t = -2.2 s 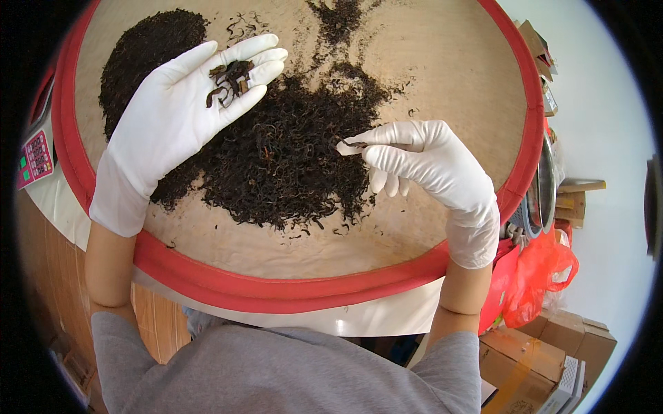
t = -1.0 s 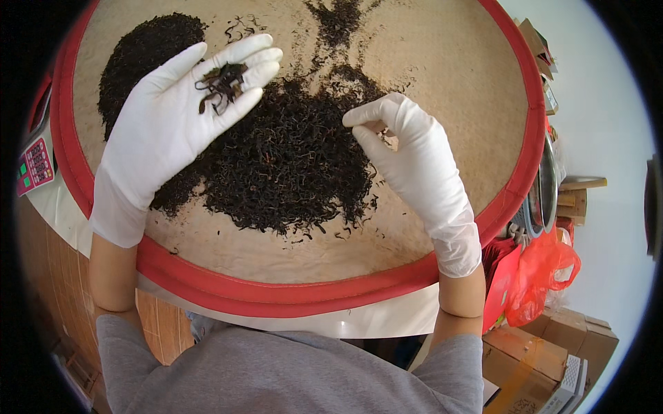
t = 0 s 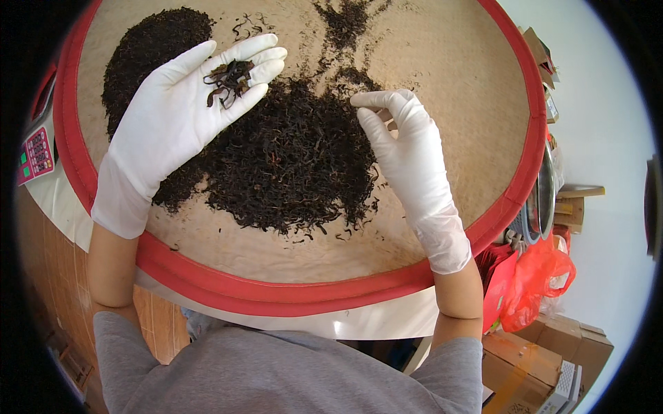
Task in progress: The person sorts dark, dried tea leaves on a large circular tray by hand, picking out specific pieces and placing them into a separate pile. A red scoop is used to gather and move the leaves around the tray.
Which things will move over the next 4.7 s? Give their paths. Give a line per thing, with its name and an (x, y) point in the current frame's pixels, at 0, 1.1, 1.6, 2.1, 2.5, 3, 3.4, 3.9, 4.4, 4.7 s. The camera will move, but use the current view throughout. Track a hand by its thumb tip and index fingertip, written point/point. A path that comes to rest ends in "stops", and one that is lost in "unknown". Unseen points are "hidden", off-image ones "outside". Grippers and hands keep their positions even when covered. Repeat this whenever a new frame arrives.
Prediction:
small bunch of dried tea stems and leaves: (230, 80) (267, 116) (228, 73) (228, 78) (230, 78) (231, 81) (289, 144) (195, 58) (283, 133) (237, 88)
left hand: (214, 42)/(266, 44) (236, 63)/(299, 79) (205, 45)/(260, 37) (207, 47)/(259, 43) (211, 45)/(263, 43) (214, 48)/(265, 46) (266, 82)/(322, 108) (181, 35)/(230, 19) (262, 81)/(310, 91) (220, 55)/(270, 52)
right hand: (355, 118)/(359, 110) (309, 112)/(295, 80) (282, 163)/(271, 121) (343, 101)/(314, 98) (327, 139)/(314, 110) (316, 143)/(319, 138) (332, 110)/(326, 100) (362, 98)/(355, 94) (320, 117)/(300, 100) (340, 101)/(338, 90)

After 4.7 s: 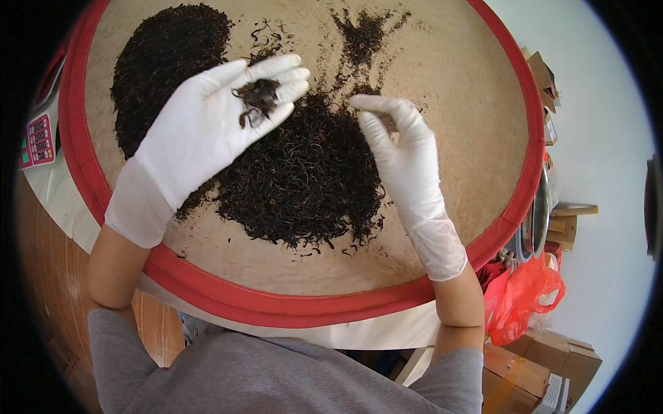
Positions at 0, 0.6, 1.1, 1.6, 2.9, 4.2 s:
small bunch of dried tea stems and leaves: (258, 98) (256, 97) (288, 132) (234, 72) (293, 135) (236, 79)
left hand: (245, 63)/(293, 65) (244, 61)/(290, 62) (277, 79)/(332, 105) (220, 37)/(269, 37) (279, 75)/(343, 104) (220, 48)/(261, 41)
right hand: (358, 121)/(357, 110) (347, 121)/(342, 117) (402, 106)/(398, 99) (356, 135)/(352, 105) (336, 147)/(344, 129) (403, 122)/(401, 98)

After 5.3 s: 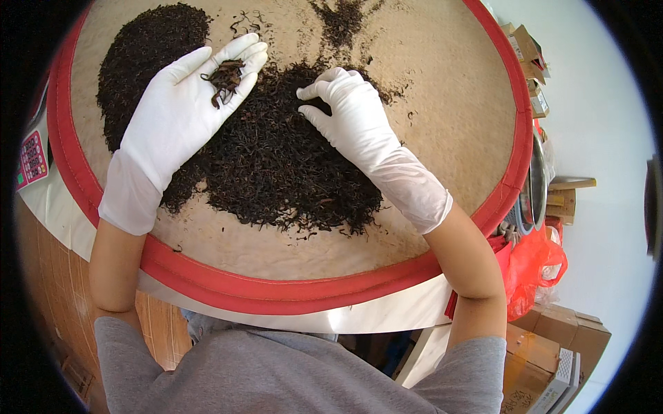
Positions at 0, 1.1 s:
small bunch of dried tea stems and leaves: (225, 80) (235, 90)
left hand: (209, 49)/(250, 42) (222, 57)/(262, 57)
right hand: (305, 108)/(305, 94) (351, 96)/(344, 90)

